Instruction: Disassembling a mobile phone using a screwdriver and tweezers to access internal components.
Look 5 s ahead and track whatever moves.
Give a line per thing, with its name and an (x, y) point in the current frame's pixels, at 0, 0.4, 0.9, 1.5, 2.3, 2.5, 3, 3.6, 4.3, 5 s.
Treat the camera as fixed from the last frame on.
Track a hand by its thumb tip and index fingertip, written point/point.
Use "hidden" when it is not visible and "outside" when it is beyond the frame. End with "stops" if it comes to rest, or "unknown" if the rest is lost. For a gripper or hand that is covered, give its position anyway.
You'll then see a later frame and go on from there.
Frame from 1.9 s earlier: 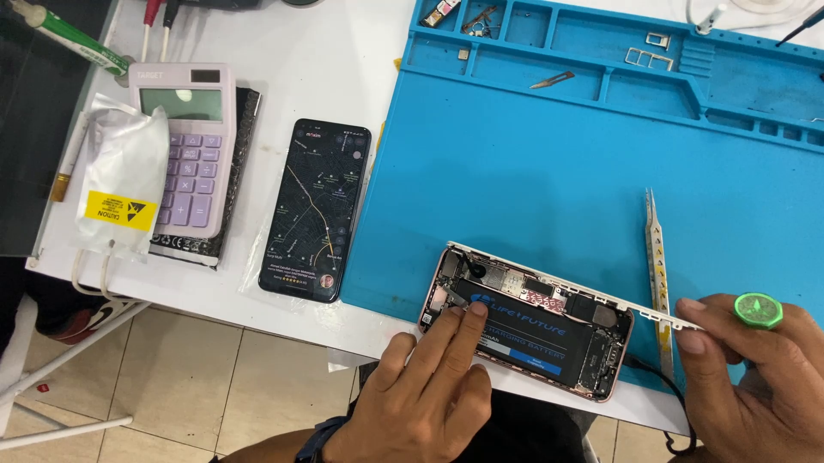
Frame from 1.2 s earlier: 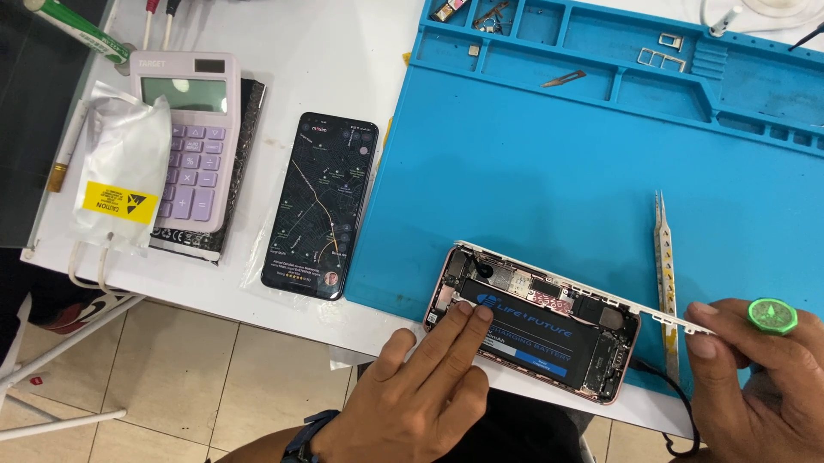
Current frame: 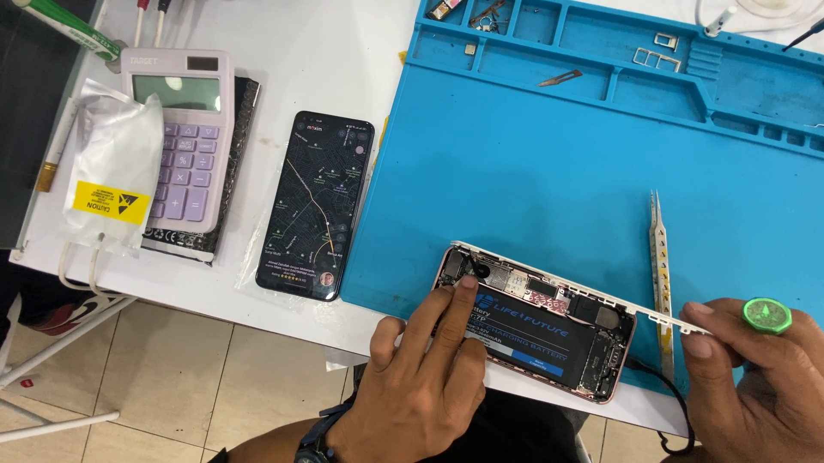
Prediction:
left hand: (475, 348)/(467, 362) (467, 365)/(465, 378) (476, 358)/(472, 369) (462, 364)/(456, 375) (483, 359)/(458, 367) (484, 358)/(464, 373) (462, 368)/(461, 383) (445, 365)/(448, 381) (438, 355)/(437, 375) (453, 348)/(456, 361)

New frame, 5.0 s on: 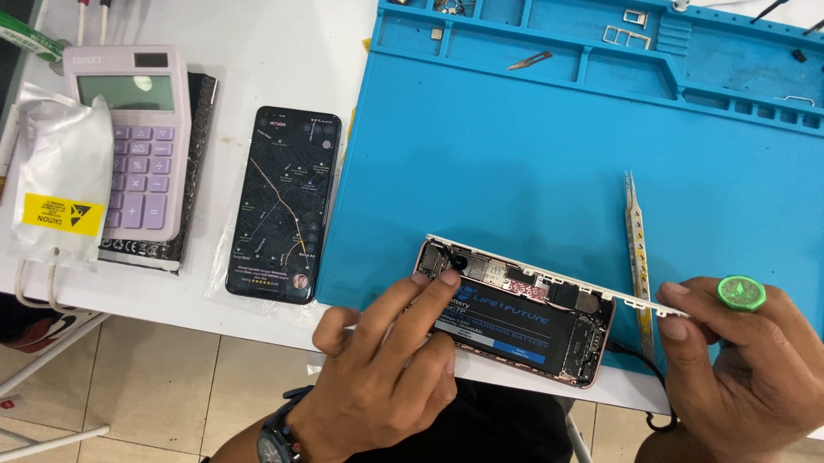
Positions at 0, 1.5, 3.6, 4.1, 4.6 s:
white and rose-gold iPhone: (510, 313) (501, 307) (447, 225) stops
silver screwdriver with green cap: (738, 305) hidden (605, 449) (544, 422) (511, 408)
left hand: (429, 344)/(434, 356) (301, 294)/(416, 216) (394, 266)/(434, 214) (400, 278)/(435, 214) (387, 273)/(435, 215)
right hand: (673, 308)/(680, 285) (724, 320)/(710, 295) (649, 462)/(617, 445) (598, 453)/(561, 409) outside/(532, 421)

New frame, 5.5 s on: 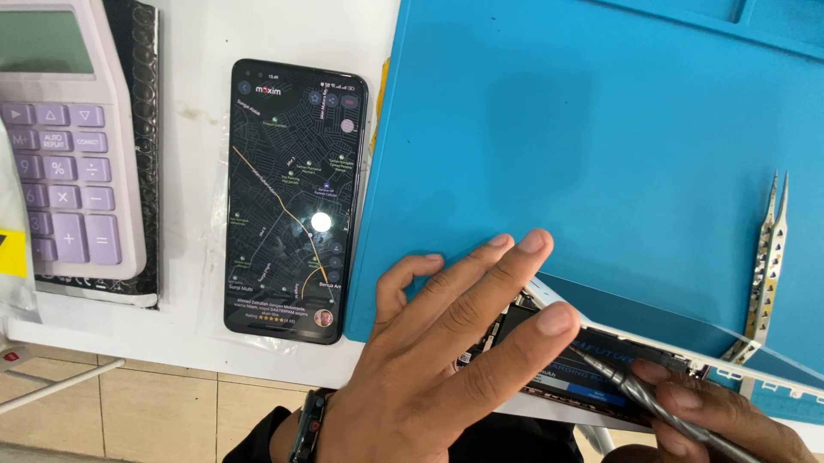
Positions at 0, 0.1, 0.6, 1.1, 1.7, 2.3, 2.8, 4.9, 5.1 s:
white and rose-gold iPhone: (586, 356) (591, 358) (610, 369) (621, 388) (600, 373) (607, 370) (604, 366) (636, 364) (603, 361)
silver screwdriver with green cap: (669, 414) (666, 412) (642, 418) (641, 411) (639, 411) (630, 406) (632, 402) outside outside
left hand: outside/(563, 308) outside/(561, 306) outside/(558, 309) outside/(556, 314) (499, 352)/(557, 306) (517, 318)/(557, 302) (527, 314)/(558, 294) (510, 308)/(549, 300) (509, 308)/(543, 304)
right hand: (692, 455)/(661, 393) (661, 452)/(651, 390) (634, 444)/(623, 388) (625, 411)/(619, 367) (620, 404)/(616, 371) (618, 409)/(612, 369) (625, 401)/(613, 374) outside/(759, 420) (613, 450)/(696, 368)

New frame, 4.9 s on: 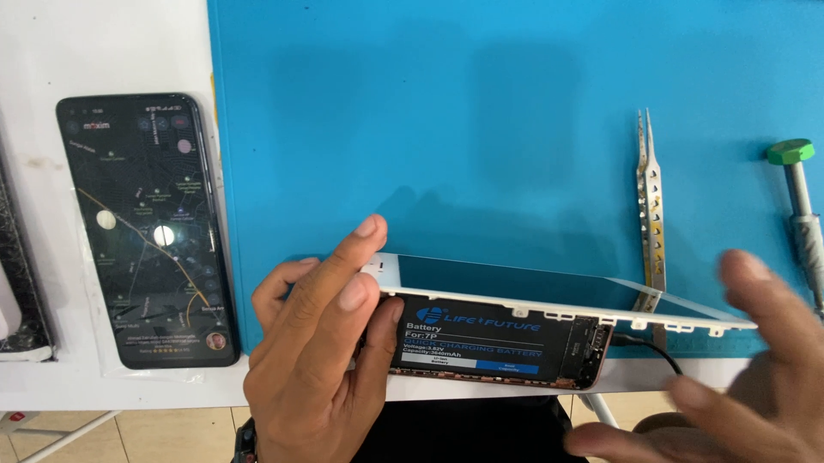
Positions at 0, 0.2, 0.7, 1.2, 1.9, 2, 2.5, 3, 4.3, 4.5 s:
white and rose-gold iPhone: (489, 328) (486, 328) (479, 327) (484, 309) (488, 318) (486, 317) (492, 313) (505, 304) stops
perforated metal tweezers: (653, 225) (653, 225) (653, 225) (636, 202) (632, 205) (632, 196) stops
left hand: (385, 292)/(364, 282) (385, 292)/(360, 286) (381, 290)/(362, 277) (382, 285)/(357, 263) (356, 308)/(344, 275) (364, 314)/(341, 280) (381, 374)/(385, 316) (375, 372)/(386, 309) (392, 373)/(398, 313) (392, 373)/(395, 310)
right hand: (566, 446)/(648, 360) (536, 411)/(586, 318) (544, 394)/(586, 307) (574, 366)/(603, 256) (566, 377)/(606, 266) (561, 375)/(609, 262) (551, 375)/(615, 249) (642, 262)/(626, 243) (574, 370)/(627, 237) (567, 369)/(622, 239)

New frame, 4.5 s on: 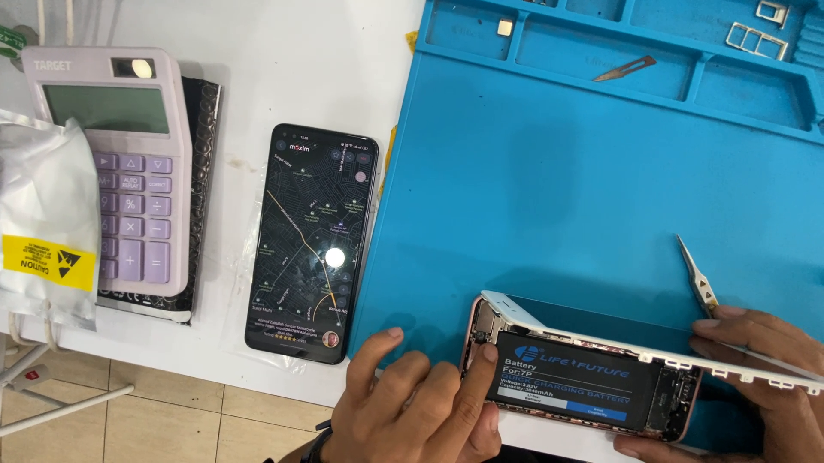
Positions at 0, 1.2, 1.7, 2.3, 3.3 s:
left hand: (491, 415)/(491, 358) (511, 408)/(502, 339) (511, 407)/(500, 338) (510, 405)/(501, 336) (504, 420)/(493, 353)
right hand: (623, 453)/(696, 338) (617, 454)/(697, 341) (614, 455)/(691, 342) (614, 458)/(690, 342) (696, 365)/(678, 327)

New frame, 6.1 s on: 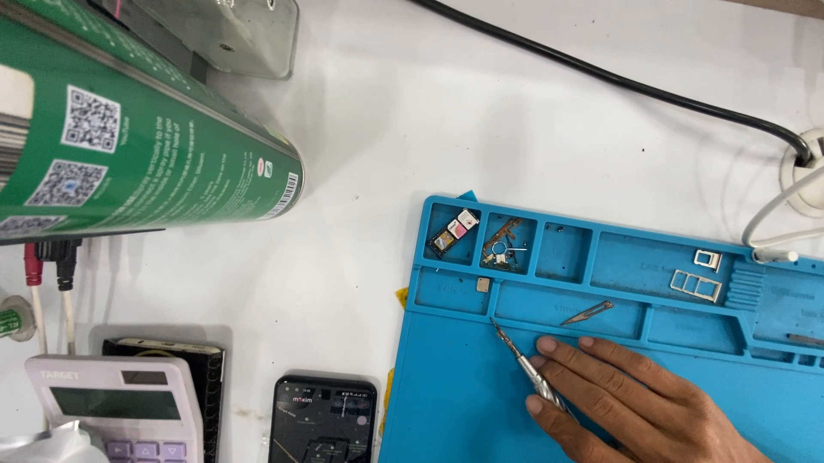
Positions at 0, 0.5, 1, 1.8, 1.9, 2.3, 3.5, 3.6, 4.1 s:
silver screwdriver with green cap: (547, 390) outside outside outside outside outside outside outside outside
right hand: (547, 432)/(523, 404) outside outside outside outside outside outside outside outside

